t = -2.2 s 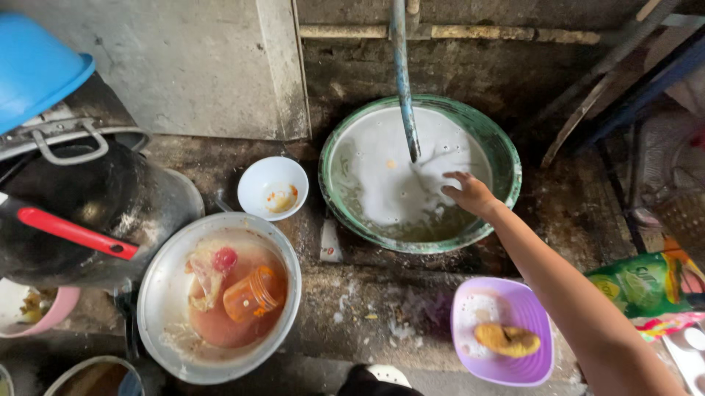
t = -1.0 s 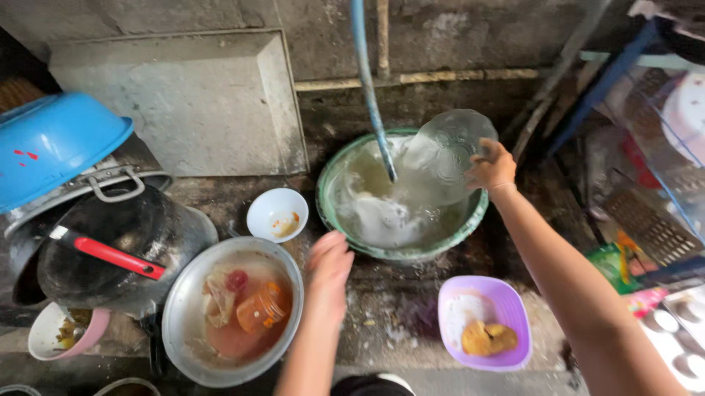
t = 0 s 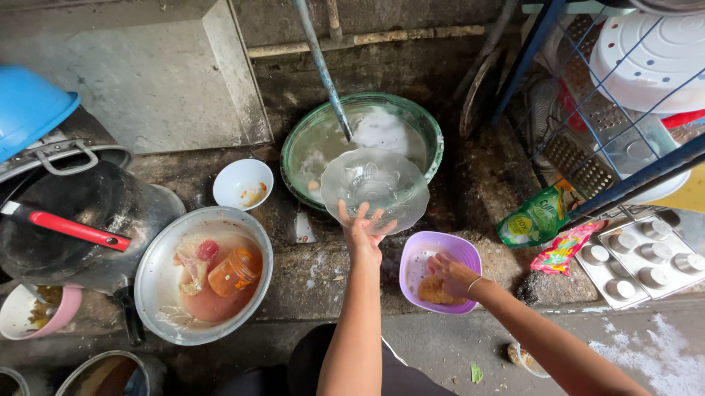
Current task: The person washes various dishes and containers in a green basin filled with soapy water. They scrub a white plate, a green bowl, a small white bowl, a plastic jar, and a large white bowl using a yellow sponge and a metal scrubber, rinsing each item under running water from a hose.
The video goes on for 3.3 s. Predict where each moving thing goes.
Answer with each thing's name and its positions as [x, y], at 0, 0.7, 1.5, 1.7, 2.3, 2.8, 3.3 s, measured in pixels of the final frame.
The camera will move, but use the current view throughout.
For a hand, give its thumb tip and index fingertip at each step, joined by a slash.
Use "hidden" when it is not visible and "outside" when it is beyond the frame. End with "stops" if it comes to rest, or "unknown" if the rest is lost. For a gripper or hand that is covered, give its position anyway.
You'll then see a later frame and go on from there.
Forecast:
clear glass bowl: [374, 191] [407, 186] [395, 180] [410, 174] [399, 162] [380, 166] [357, 137]
yellow sponge: [438, 290] [400, 170] [404, 163] [368, 183] [425, 101] [332, 163] [368, 136]
left hand: [366, 219]/[340, 202] [374, 205]/[371, 193] [362, 198]/[370, 190] [361, 191]/[374, 190] [356, 184]/[357, 180] [373, 187]/[373, 175] [356, 166]/[355, 155]
right hand: [443, 281]/[432, 267] [416, 176]/[410, 151] [413, 184]/[406, 156] [381, 205]/[373, 172] [427, 112]/[429, 107] [367, 169]/[352, 148] [384, 139]/[389, 117]

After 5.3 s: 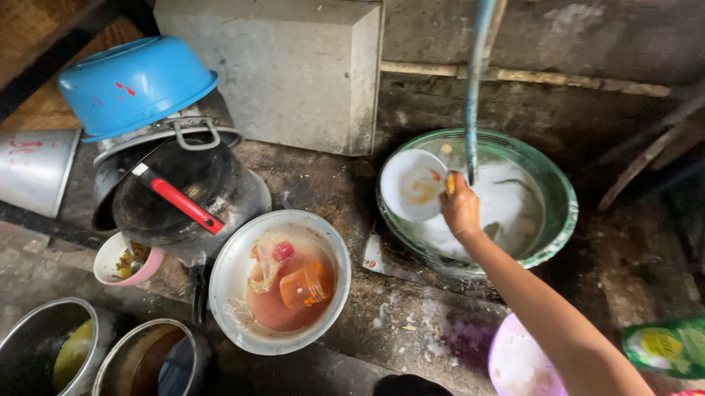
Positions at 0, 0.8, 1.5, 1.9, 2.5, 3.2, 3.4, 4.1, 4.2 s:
yellow sponge: [451, 185] [513, 244] [505, 238] [517, 227] [503, 261] [529, 240] [524, 235] [548, 218] [545, 221]
small white bowl: [414, 185] [476, 213] [494, 237] [515, 240] [503, 241] [517, 239] [540, 258] [541, 259] [545, 262]
left hand: [233, 384]/[235, 368] [483, 232]/[442, 208] [464, 244]/[450, 231] [483, 241]/[474, 232] [479, 241]/[463, 231] [492, 263]/[475, 231] [508, 270]/[509, 256] [510, 267]/[499, 231] [515, 270]/[505, 242]
right hand: [442, 191]/[449, 174] [496, 234]/[493, 231] [509, 258]/[503, 248] [517, 244]/[516, 235] [508, 261]/[505, 252] [538, 256]/[532, 234] [533, 243]/[524, 214] [555, 212]/[552, 215] [542, 222]/[541, 223]

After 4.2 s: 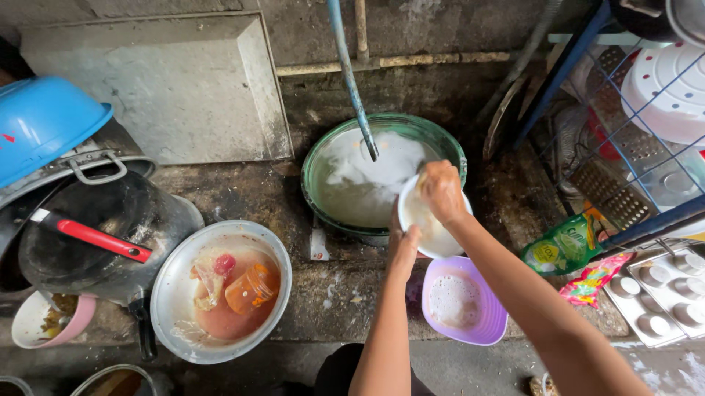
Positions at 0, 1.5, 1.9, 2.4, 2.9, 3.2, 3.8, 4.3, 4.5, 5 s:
yellow sponge: [423, 181] [408, 190] [405, 184] [413, 193] [400, 211] [429, 186] [443, 284] [438, 198] [450, 160] [452, 162]
small white bowl: [434, 216] [413, 199] [414, 198] [420, 201] [424, 197] [426, 213] [439, 195] [455, 186] [438, 193] [428, 209]
left hand: [414, 229]/[403, 208] [386, 208]/[378, 191] [386, 208]/[379, 191] [391, 206]/[385, 188] [383, 206]/[403, 201] [387, 208]/[393, 206] [411, 202]/[415, 199] [429, 208]/[430, 194] [422, 205]/[425, 202] [417, 207]/[418, 205]
right hand: [421, 183]/[421, 184] [412, 189]/[413, 188] [408, 189]/[405, 185] [417, 194]/[413, 188] [401, 228]/[393, 206] [428, 205]/[416, 189] [453, 285]/[448, 276] [451, 208]/[447, 196] [448, 167]/[445, 163] [434, 159]/[428, 167]

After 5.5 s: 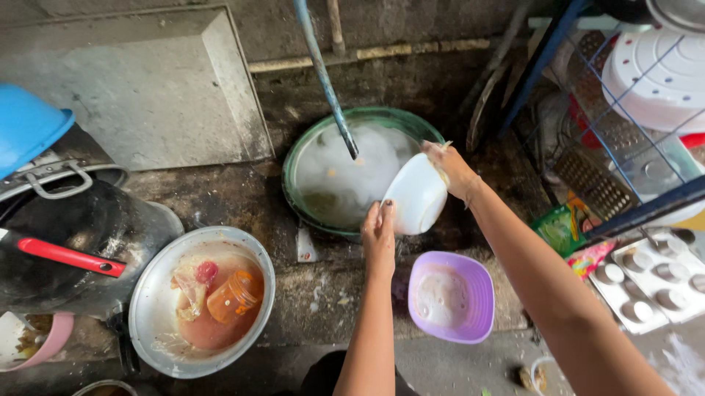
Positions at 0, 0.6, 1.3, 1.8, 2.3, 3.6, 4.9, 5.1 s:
yellow sponge: [437, 163] [411, 171] [380, 181] [413, 187] [370, 217] [259, 284] [318, 302] [318, 302]
small white bowl: [415, 195] [407, 201] [375, 207] [386, 177] [153, 306] outside hidden hidden
orange plastic jar: [235, 297] [235, 297] [235, 297] [235, 297] [235, 297] [205, 319] [386, 172] [410, 161]
left hand: [391, 207]/[397, 212] [390, 213]/[391, 213] [360, 213]/[356, 199] [374, 198]/[373, 185] [186, 330]/[181, 308] [202, 331]/[168, 325] [331, 227]/[330, 218] [339, 226]/[338, 217]
right hand: [425, 155]/[417, 162] [394, 190]/[387, 184] [381, 178]/[375, 171] [404, 165]/[391, 160] [356, 207]/[349, 205] [251, 285]/[258, 272] [394, 182]/[399, 173] [415, 172]/[418, 169]

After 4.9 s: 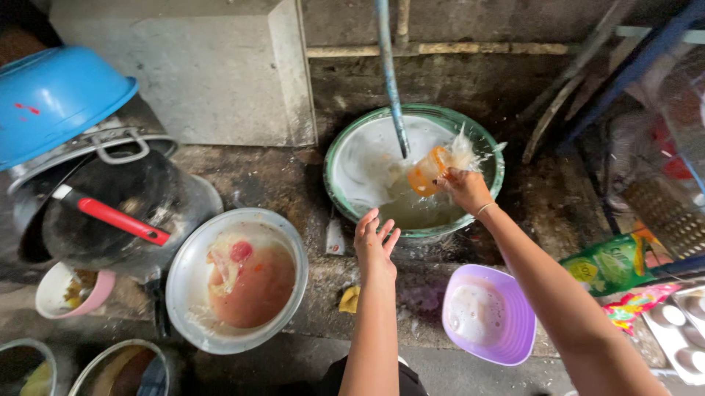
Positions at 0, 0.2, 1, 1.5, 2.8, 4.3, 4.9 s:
yellow sponge: [350, 299] [350, 299] [350, 299] [350, 299] [462, 299] [463, 228] [457, 222]
orange plastic jar: [431, 172] [459, 163] [514, 177] [407, 211] [417, 222] [454, 225] [448, 219]
left hand: [374, 222]/[373, 213] [381, 222]/[381, 213] [388, 223]/[387, 216] [398, 205]/[380, 199] [399, 213]/[407, 205] [443, 208]/[431, 199] [432, 207]/[427, 195]
right hand: [440, 183]/[446, 174] [466, 175]/[469, 172] [541, 178]/[516, 181] [413, 234]/[420, 225] [466, 308]/[460, 296] [455, 251]/[445, 236] [443, 248]/[434, 227]

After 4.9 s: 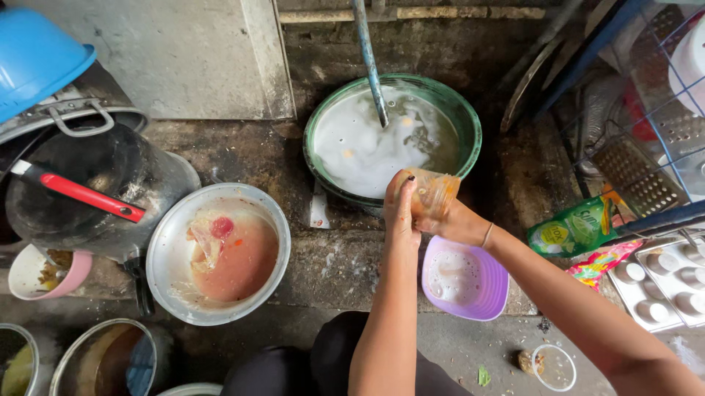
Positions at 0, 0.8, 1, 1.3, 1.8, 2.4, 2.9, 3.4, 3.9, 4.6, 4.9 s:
yellow sponge: [434, 196] [446, 199] [441, 207] [448, 198] [444, 197] [435, 194] [426, 190] [438, 192] [435, 189] [438, 184] [425, 180]
orange plastic jar: [426, 195] [433, 203] [433, 207] [434, 202] [435, 204] [439, 221] [432, 229] [437, 229] [438, 225] [431, 220] [438, 221]
left hand: [409, 183]/[405, 171] [419, 191]/[412, 176] [417, 188]/[414, 178] [422, 192]/[412, 175] [415, 191]/[411, 185] [413, 193]/[424, 193] [391, 189]/[407, 213] [382, 194]/[403, 212] [396, 189]/[411, 217] [386, 191]/[414, 191] [404, 187]/[418, 188]
right hand: [421, 223]/[413, 202] [432, 201]/[427, 200] [425, 235]/[423, 223] [436, 215]/[428, 206] [428, 200]/[428, 197] [430, 183]/[429, 188] [418, 192]/[411, 186] [438, 178]/[428, 192] [435, 182]/[430, 195] [437, 174]/[427, 185] [433, 172]/[423, 180]

